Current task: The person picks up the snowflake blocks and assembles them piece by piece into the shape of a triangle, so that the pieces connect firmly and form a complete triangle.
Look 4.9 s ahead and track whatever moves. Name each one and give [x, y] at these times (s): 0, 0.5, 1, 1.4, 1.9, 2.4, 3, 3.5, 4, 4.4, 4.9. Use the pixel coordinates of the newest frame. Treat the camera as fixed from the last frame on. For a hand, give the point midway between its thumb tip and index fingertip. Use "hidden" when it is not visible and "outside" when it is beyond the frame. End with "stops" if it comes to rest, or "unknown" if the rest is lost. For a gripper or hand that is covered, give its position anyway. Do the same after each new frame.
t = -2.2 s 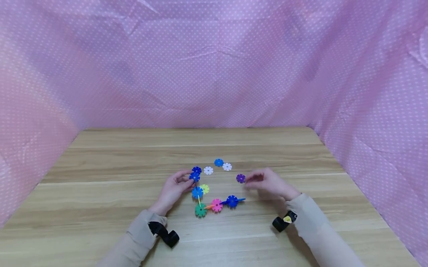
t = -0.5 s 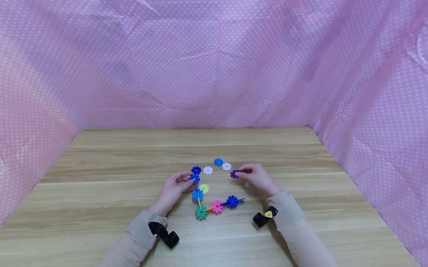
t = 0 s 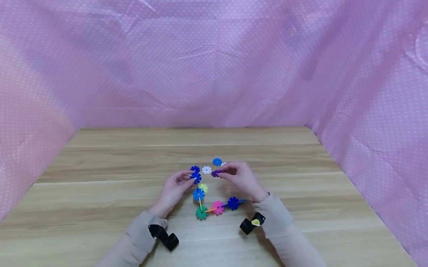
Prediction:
purple snowflake block: [215, 174] [209, 175] [208, 175] [208, 175] [207, 178] [205, 177] [198, 174] stops
right hand: [216, 175] [208, 177] [207, 175] [207, 177] [207, 179] [204, 179] [220, 160] [222, 164] [223, 169] stops

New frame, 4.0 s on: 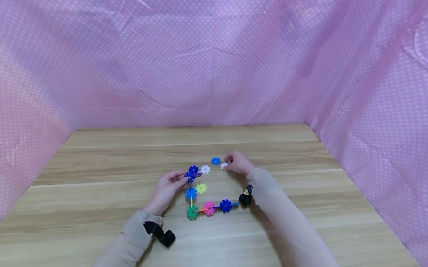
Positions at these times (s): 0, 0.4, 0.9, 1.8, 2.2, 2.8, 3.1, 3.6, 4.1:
white snowflake block: [225, 165] [225, 167] [224, 169] [216, 169] [212, 172] [211, 173] [211, 174] [210, 176] [210, 178]
right hand: [222, 168] [222, 169] [221, 169] [215, 168] [211, 172] [210, 173] [210, 173] [209, 176] [209, 178]

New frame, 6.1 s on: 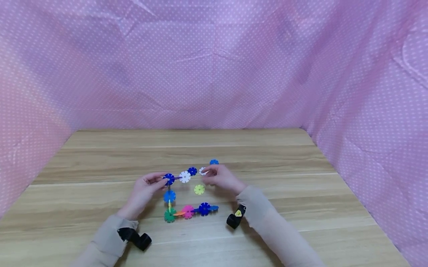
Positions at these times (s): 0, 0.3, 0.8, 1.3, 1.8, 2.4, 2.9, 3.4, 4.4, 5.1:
multicolored snowflake block chain: [170, 197] [164, 197] [164, 196] [169, 196] [178, 195] [193, 195] [195, 195] [197, 194] [195, 197] [192, 197]
purple snowflake block: [177, 178] [171, 178] [172, 178] [177, 178] [186, 178] [201, 178] [203, 177] [204, 177] [203, 179] [200, 179]
white snowflake block: [185, 177] [179, 177] [180, 177] [185, 177] [193, 177] [209, 177] [210, 176] [212, 176] [211, 179] [208, 178]
yellow snowflake block: [199, 190] [199, 190] [199, 189] [204, 189] [211, 186] [218, 176] [220, 175] [221, 175] [219, 176] [215, 178]
left hand: [164, 179] [158, 178] [159, 178] [164, 179] [173, 178] [189, 178] [191, 177] [192, 177] [191, 180] [188, 179]
right hand: [199, 179] [195, 185] [194, 191] [199, 190] [209, 186] [218, 178] [221, 177] [223, 176] [220, 179] [216, 179]

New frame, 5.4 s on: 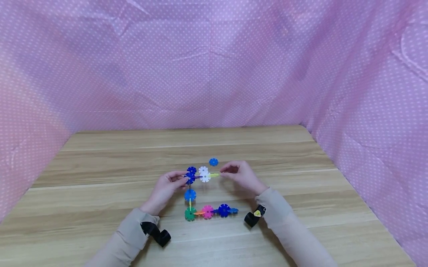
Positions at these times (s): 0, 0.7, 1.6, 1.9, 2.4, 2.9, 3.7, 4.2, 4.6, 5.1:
multicolored snowflake block chain: [190, 196] [179, 195] [178, 196] [178, 196] [178, 196] [178, 196] [187, 198] [191, 197] [191, 199] [192, 202]
purple snowflake block: [198, 177] [185, 177] [185, 178] [185, 177] [185, 178] [186, 178] [194, 179] [197, 179] [197, 181] [198, 183]
white snowflake block: [205, 177] [192, 176] [192, 177] [192, 177] [193, 177] [193, 177] [201, 177] [204, 178] [205, 179] [205, 182]
yellow snowflake block: [213, 176] [201, 174] [200, 175] [200, 175] [201, 175] [201, 175] [209, 176] [212, 176] [213, 178] [213, 181]
light blue snowflake block: [213, 162] [213, 162] [214, 162] [217, 162] [218, 167] [218, 172] [220, 174] [221, 173] [221, 176] [221, 179]
left hand: [185, 179] [173, 178] stops
right hand: [219, 175] [213, 163] [210, 165] [213, 164] [214, 167] [215, 174] [217, 174] [218, 174] [218, 178] [218, 182]

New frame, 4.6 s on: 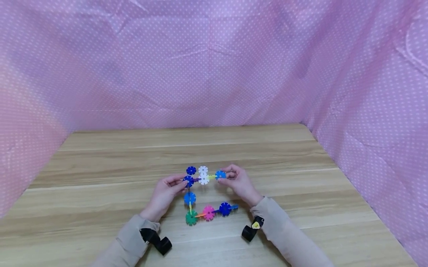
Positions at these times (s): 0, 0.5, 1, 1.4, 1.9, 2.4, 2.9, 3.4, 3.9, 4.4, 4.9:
multicolored snowflake block chain: [190, 199] [191, 202] [191, 202] [189, 200] [183, 199] [176, 204] [176, 209] stops
white snowflake block: [204, 179] [205, 182] [204, 183] [204, 181] [199, 181] [195, 183] [190, 185] [184, 187] stops
yellow snowflake block: [212, 177] [213, 180] [213, 181] [212, 179] [207, 180] [200, 180] [196, 180] [190, 179] stops
light blue snowflake block: [221, 176] [221, 179] [220, 180] [220, 178] [215, 179] [207, 179] [203, 179] [196, 177] stops
white snowflake block: [203, 170] [203, 170] [203, 170] [203, 170] [203, 170] [203, 170] [203, 170] [203, 170] [203, 171] [208, 172] [216, 170]
left hand: [184, 181] [185, 185] [186, 185] [185, 183] [185, 174] [198, 180] [196, 184] [189, 183] stops
right hand: [217, 178] [218, 182] [217, 183] [216, 181] [212, 182] [204, 182] [203, 179] [202, 166] [199, 173] [204, 174] [214, 173]

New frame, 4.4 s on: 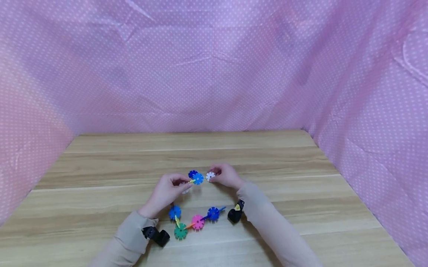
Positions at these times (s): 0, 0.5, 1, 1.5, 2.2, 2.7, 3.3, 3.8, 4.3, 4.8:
multicolored snowflake block chain: [175, 213] [175, 214] [176, 215] [176, 215] [176, 214] [175, 215] [173, 217] [173, 217] [173, 216] [164, 208]
yellow snowflake block: [192, 181] [191, 182] [194, 184] [195, 183] [194, 184] [195, 184] [196, 186] [195, 187] [194, 185] [181, 176]
light blue snowflake block: [198, 179] [197, 180] [201, 181] [201, 180] [201, 181] [202, 182] [202, 185] [201, 186] [200, 183] [187, 173]
white snowflake block: [210, 176] [219, 174] [211, 177] [211, 175] [209, 175] [209, 177] [210, 180] [208, 182] [207, 178] [193, 167]
left hand: [190, 185] [189, 186] [192, 188] [193, 187] [193, 187] [193, 188] [194, 191] [194, 191] [192, 189] [178, 180]
right hand: [206, 178] [216, 177] [210, 179] [211, 175] [210, 176] [210, 177] [210, 182] [209, 184] [207, 179] [201, 168]

